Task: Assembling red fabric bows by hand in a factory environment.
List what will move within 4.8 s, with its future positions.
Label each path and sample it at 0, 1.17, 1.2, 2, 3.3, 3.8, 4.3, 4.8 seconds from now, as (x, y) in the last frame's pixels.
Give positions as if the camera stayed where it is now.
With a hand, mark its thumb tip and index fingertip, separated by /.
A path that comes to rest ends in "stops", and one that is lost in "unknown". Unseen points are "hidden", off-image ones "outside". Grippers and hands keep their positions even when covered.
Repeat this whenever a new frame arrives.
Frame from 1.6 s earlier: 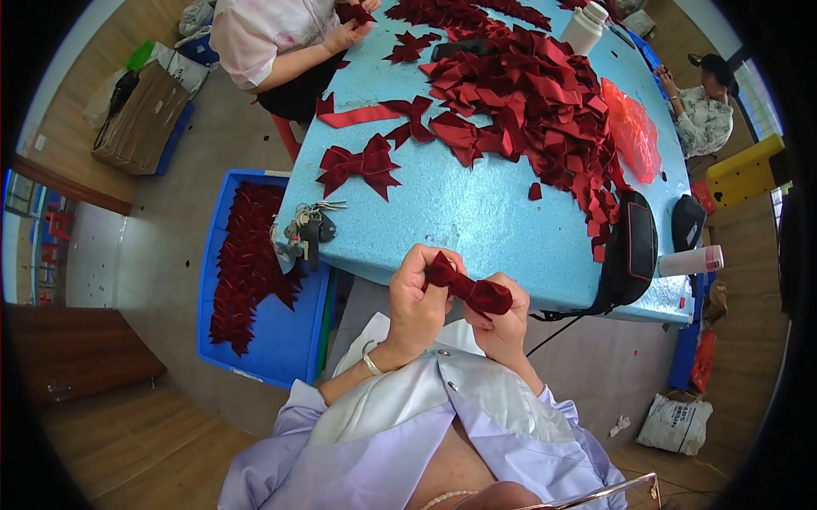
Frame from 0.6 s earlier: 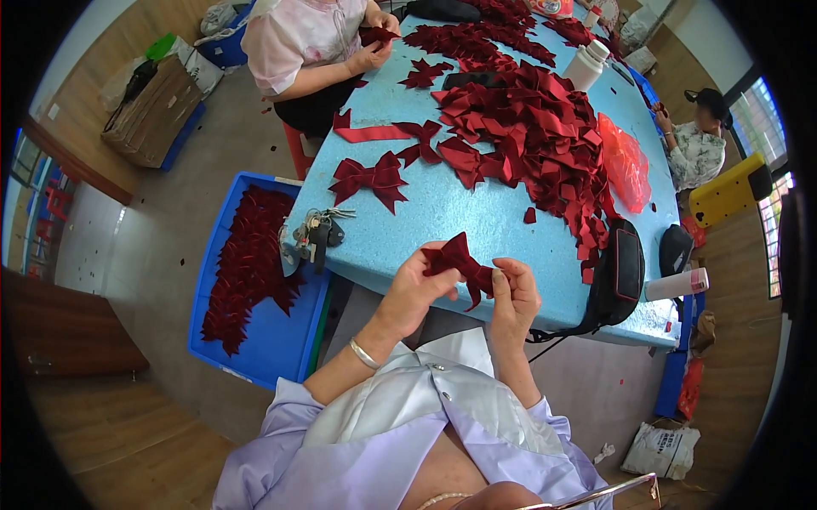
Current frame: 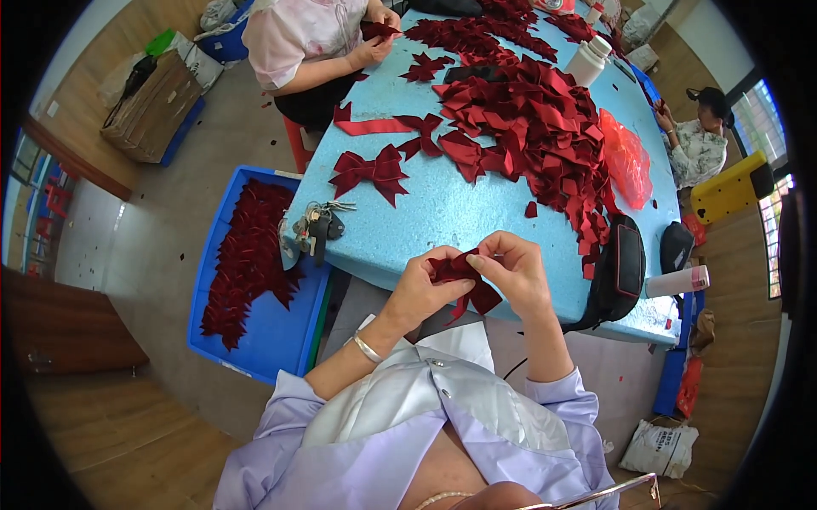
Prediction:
dark red velvet bow: (470, 277) (453, 271) (453, 270) (458, 284) (458, 289) (458, 282) (466, 285) (455, 270)
left hand: (471, 284)/(471, 266) (458, 274)/(454, 253) (458, 274)/(454, 254) (459, 277)/(451, 268) (469, 291)/(456, 279) (471, 281)/(464, 273) (468, 269)/(463, 269) (451, 258)/(447, 257)
right hand: (477, 257)/(479, 256) (480, 259)/(480, 250) (479, 260)/(478, 251) (479, 277)/(477, 259) (473, 278)/(471, 265) (495, 267)/(491, 255) stops

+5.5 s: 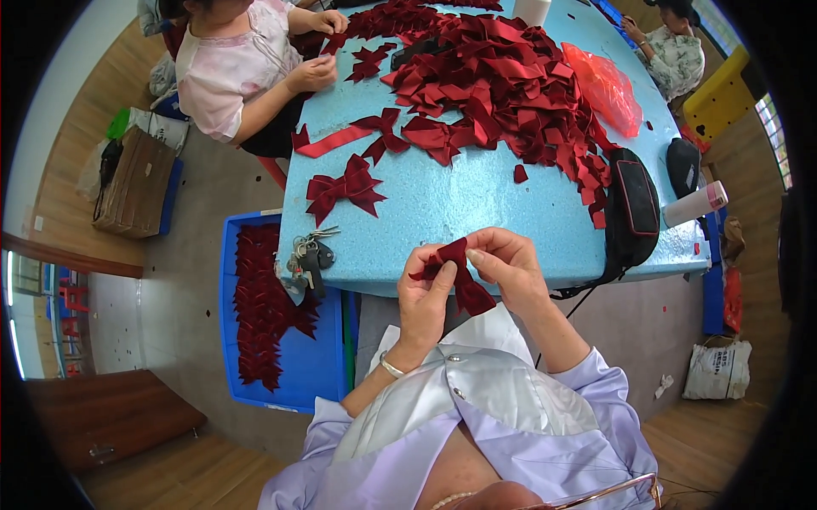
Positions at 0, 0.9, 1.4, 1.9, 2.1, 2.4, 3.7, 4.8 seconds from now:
dark red velvet bow: (458, 270) (478, 248) (473, 247) (454, 248) (457, 251) (455, 247) (462, 248) (473, 254)
left hand: (454, 265)/(450, 255) (419, 272)/(415, 271) (458, 254)/(455, 252) (456, 263)/(450, 260) (451, 264)/(447, 262) (444, 261)/(444, 261) (459, 253)/(457, 246) (467, 256)/(465, 252)
right hand: (471, 255)/(471, 254) (469, 222)/(475, 227) (456, 224)/(462, 227) (447, 227)/(451, 224) (450, 231)/(454, 227) (451, 228)/(455, 225) (497, 249)/(485, 260) (485, 263)/(483, 253)

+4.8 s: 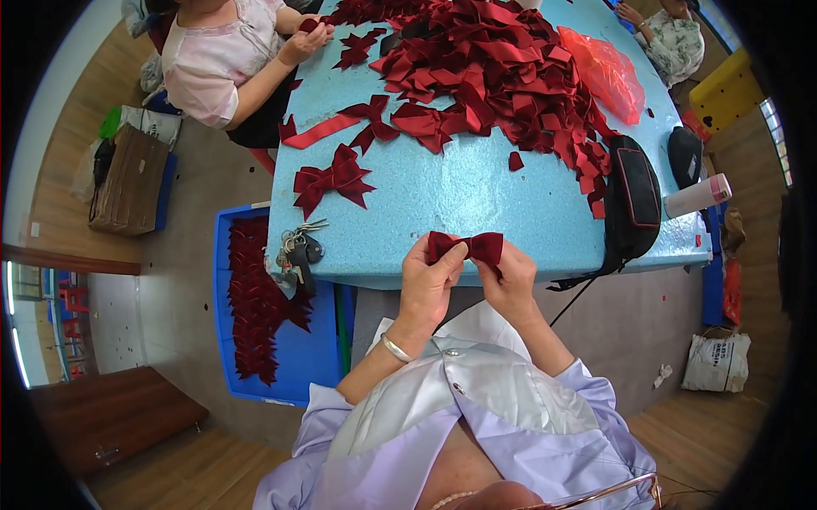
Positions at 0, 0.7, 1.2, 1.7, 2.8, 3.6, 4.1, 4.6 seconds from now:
dark red velvet bow: (466, 247) (470, 251) (474, 262) (480, 266) (463, 240) (461, 241) (455, 239) (458, 245)
left hand: (460, 249)/(457, 245) (459, 245)/(457, 241) (482, 264)/(473, 251) (482, 272)/(476, 261) (455, 242)/(451, 237) (456, 237)/(447, 238) (469, 285)/(462, 244) (470, 291)/(462, 250)
right hand: (479, 256)/(476, 245) (484, 249)/(481, 243) (471, 240)/(475, 229) (458, 244)/(468, 241) (485, 247)/(476, 247) (476, 262)/(483, 254) (484, 258)/(479, 242) (442, 225)/(443, 218)

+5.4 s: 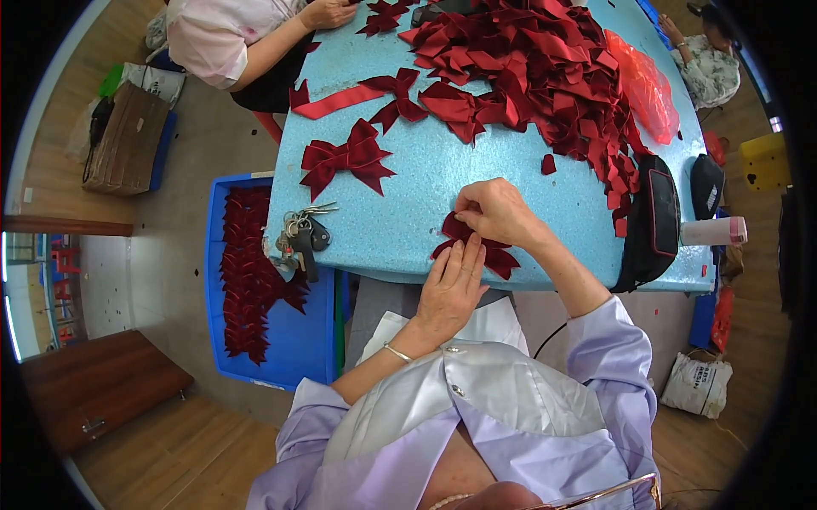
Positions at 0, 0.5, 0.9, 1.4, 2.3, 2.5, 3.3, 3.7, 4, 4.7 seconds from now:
left hand: (483, 290)/(479, 249) (483, 289)/(479, 248) (483, 290)/(479, 249) (482, 290)/(480, 250) (480, 288)/(480, 246) (480, 288)/(479, 247) (482, 288)/(480, 248) (482, 287)/(480, 248) (484, 287)/(482, 247) (453, 244)/(455, 224)
right hand: (465, 213)/(465, 210) (474, 213)/(469, 209) (473, 213)/(473, 208) (456, 224)/(461, 214) (492, 224)/(496, 216) (495, 215)/(498, 206) (464, 216)/(466, 214) (460, 216)/(466, 212) (457, 215)/(463, 210) (467, 218)/(470, 218)

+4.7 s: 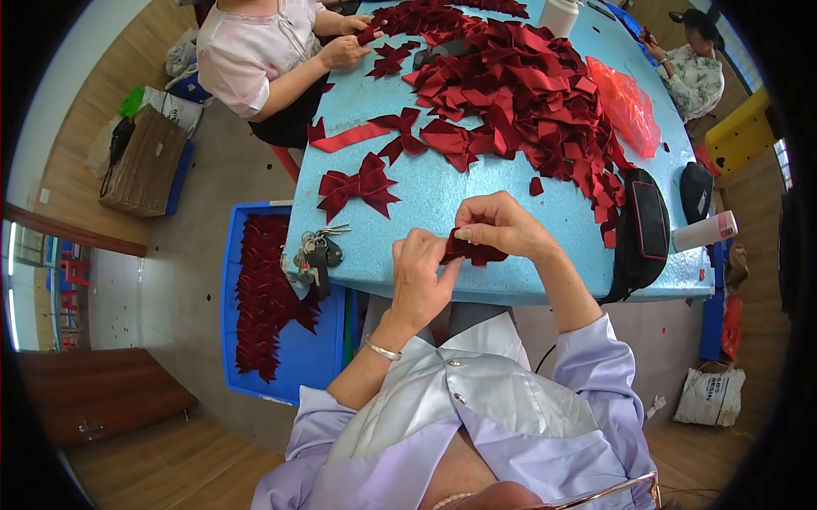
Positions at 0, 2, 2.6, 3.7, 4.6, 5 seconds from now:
dark red velvet bow: (472, 249) (513, 275) (510, 270) (500, 270) (463, 289) (457, 282)
left hand: (450, 260)/(451, 242) (502, 295)/(500, 284) (499, 287)/(498, 279) (484, 280)/(482, 268) (440, 274)/(455, 268) (445, 277)/(456, 266)
right hand: (461, 235)/(464, 236) (523, 264)/(499, 261) (519, 260)/(492, 265) (507, 269)/(501, 256) (486, 300)/(489, 291) (485, 300)/(492, 291)

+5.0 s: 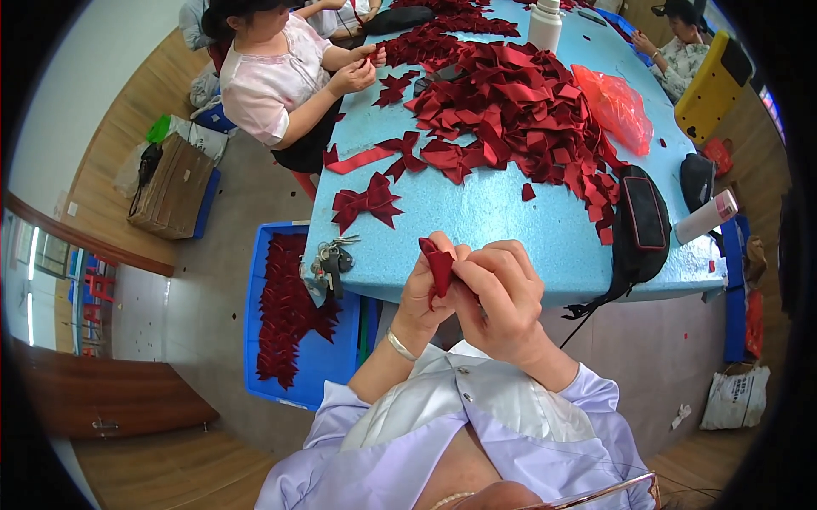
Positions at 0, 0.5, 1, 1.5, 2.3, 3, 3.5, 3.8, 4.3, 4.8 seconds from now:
dark red velvet bow: (442, 265) (454, 254) (471, 254) (477, 252) (474, 256) (475, 257) (478, 266) (478, 272) stops
left hand: (434, 264)/(445, 256) (440, 257)/(444, 248) (455, 257)/(453, 246) (458, 258)/(458, 247) (460, 255)/(459, 251) (462, 259)/(459, 254) (464, 264)/(462, 262) (463, 265)/(461, 265) (460, 266)/(457, 267) (456, 276)/(451, 269)
right hand: (466, 279)/(465, 264) (478, 260)/(479, 247) (490, 254)/(484, 245) (495, 254)/(482, 252) (497, 254)/(487, 255) (496, 249)/(488, 254) (493, 262)/(490, 265) (492, 272)/(491, 274) (494, 278)/(491, 283) (490, 277)/(486, 281)

